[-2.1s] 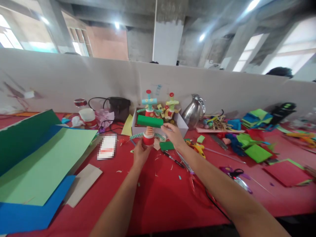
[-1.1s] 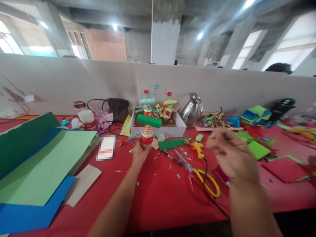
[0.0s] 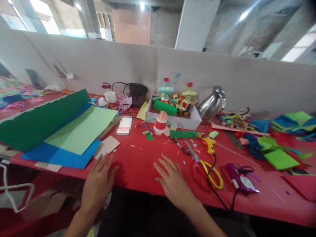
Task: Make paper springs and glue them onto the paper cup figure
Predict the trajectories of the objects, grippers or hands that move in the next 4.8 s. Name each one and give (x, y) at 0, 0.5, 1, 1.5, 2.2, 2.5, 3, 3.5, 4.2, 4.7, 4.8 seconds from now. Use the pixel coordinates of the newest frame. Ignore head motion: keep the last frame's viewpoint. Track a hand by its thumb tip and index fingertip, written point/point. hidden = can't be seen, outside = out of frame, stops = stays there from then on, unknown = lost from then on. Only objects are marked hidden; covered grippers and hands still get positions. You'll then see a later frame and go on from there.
light green paper sheet: (86, 128) (86, 128) (82, 129) (67, 133) (140, 171) (142, 170) (149, 169) (150, 159) stops
left hand: (118, 168)/(117, 157) (94, 160)/(95, 153) (79, 147)/(81, 145) (70, 171)/(77, 162) (108, 201)/(120, 198) (107, 200)/(118, 192) (110, 185)/(119, 181) (125, 153)/(122, 157) (127, 149)/(122, 150) (125, 151)/(121, 148) (124, 150)/(121, 145)
right hand: (159, 177)/(154, 165) (158, 174)/(157, 180) (157, 174)/(157, 179) (160, 177)/(159, 167) (167, 194)/(162, 179) (175, 194)/(170, 182) (182, 189)/(176, 187) (176, 157)/(179, 161) (176, 155)/(180, 153) (175, 158)/(176, 152) (175, 158)/(175, 154)

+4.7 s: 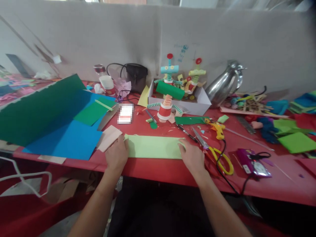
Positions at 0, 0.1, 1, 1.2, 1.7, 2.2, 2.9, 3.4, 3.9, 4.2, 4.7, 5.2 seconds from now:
left hand: (127, 140)/(123, 138) (126, 140)/(123, 135) (159, 154)/(165, 147) (153, 155)/(156, 143) (130, 166)/(133, 152) (147, 164)/(155, 156) (137, 166)/(143, 163) (133, 157)/(133, 158) (133, 154)/(127, 158) (132, 154)/(127, 158) (135, 163)/(136, 161) (133, 156)/(130, 158)
right hand: (181, 145)/(181, 140) (181, 145)/(180, 141) (165, 154)/(164, 142) (161, 159)/(161, 145) (161, 160)/(160, 145) (165, 165)/(157, 157) (175, 165)/(171, 163) (181, 156)/(179, 158) (180, 155)/(182, 158) (180, 155)/(183, 160) (177, 166)/(174, 166) (174, 157)/(178, 160)

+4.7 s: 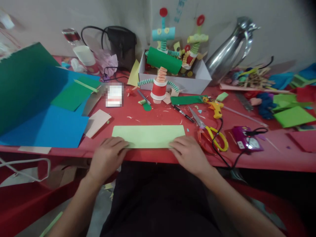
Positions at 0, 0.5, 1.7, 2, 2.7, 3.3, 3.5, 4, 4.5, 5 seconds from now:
light green paper sheet: (149, 136) (148, 135) (148, 135) (148, 134) (149, 132) (149, 132) (149, 132) (149, 132) (149, 129) (149, 129)
left hand: (128, 148)/(129, 146) (125, 141)/(122, 144) (144, 150)/(155, 143) (147, 152)/(154, 142) (125, 139)/(126, 140) (125, 134)/(124, 132) (125, 134)/(123, 132) (135, 140)/(147, 136) (136, 133)/(138, 132) (135, 127)/(135, 123)
right hand: (172, 148)/(169, 147) (169, 139)/(173, 142) (167, 147)/(160, 140) (169, 146)/(164, 141) (177, 136)/(174, 138) (175, 131)/(175, 130) (175, 132)/(174, 130) (172, 136)/(167, 135) (166, 131)/(167, 133) (165, 126)/(167, 123)

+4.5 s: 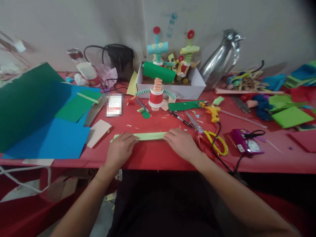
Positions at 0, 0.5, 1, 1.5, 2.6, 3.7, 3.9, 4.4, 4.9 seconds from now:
light green paper sheet: (148, 136) (148, 136) (149, 136) (144, 136) (139, 130) (151, 144) (148, 140) (141, 121) (147, 141)
left hand: (136, 140)/(138, 139) (135, 134)/(135, 131) (141, 145)/(144, 134) (124, 138)/(123, 138) (117, 124)/(115, 121) (120, 114)/(121, 114) (116, 112)/(119, 112) (147, 125)/(147, 126) (143, 130)/(145, 128)
right hand: (165, 138)/(166, 140) (164, 132)/(166, 129) (162, 144)/(158, 135) (163, 137)/(162, 133) (158, 135)/(157, 140) (153, 148)/(156, 148) (153, 145)/(155, 146) (157, 139)/(152, 136) (153, 139)/(146, 134)

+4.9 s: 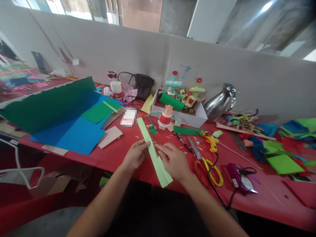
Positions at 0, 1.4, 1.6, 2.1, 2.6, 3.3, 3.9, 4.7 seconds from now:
light green paper sheet: (153, 153) (130, 130) (150, 150) (156, 166) (164, 142) (158, 165) (164, 139) (160, 136)
left hand: (152, 142)/(154, 141) (134, 127)/(133, 125) (150, 139)/(149, 137) (159, 152)/(158, 154) (163, 156)/(164, 157) (158, 150)/(161, 148) (160, 152)/(163, 154) (159, 153)/(163, 153)
right hand: (159, 152)/(154, 146) (157, 174)/(160, 183) (168, 160)/(163, 155) (161, 174)/(152, 170) (163, 153)/(161, 154) (160, 164)/(154, 162) (161, 154)/(160, 156) (160, 153)/(161, 157)

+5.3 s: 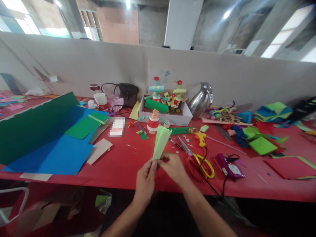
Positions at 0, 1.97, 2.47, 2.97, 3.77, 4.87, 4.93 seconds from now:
light green paper sheet: (160, 143) (158, 164) (156, 164) (159, 168) (138, 151) (142, 152) (142, 152)
right hand: (156, 161)/(156, 164) (159, 166)/(156, 165) (159, 167)/(155, 167) (158, 168)/(153, 164) (148, 165)/(146, 173) (154, 173)/(153, 174) (154, 173)/(152, 174)

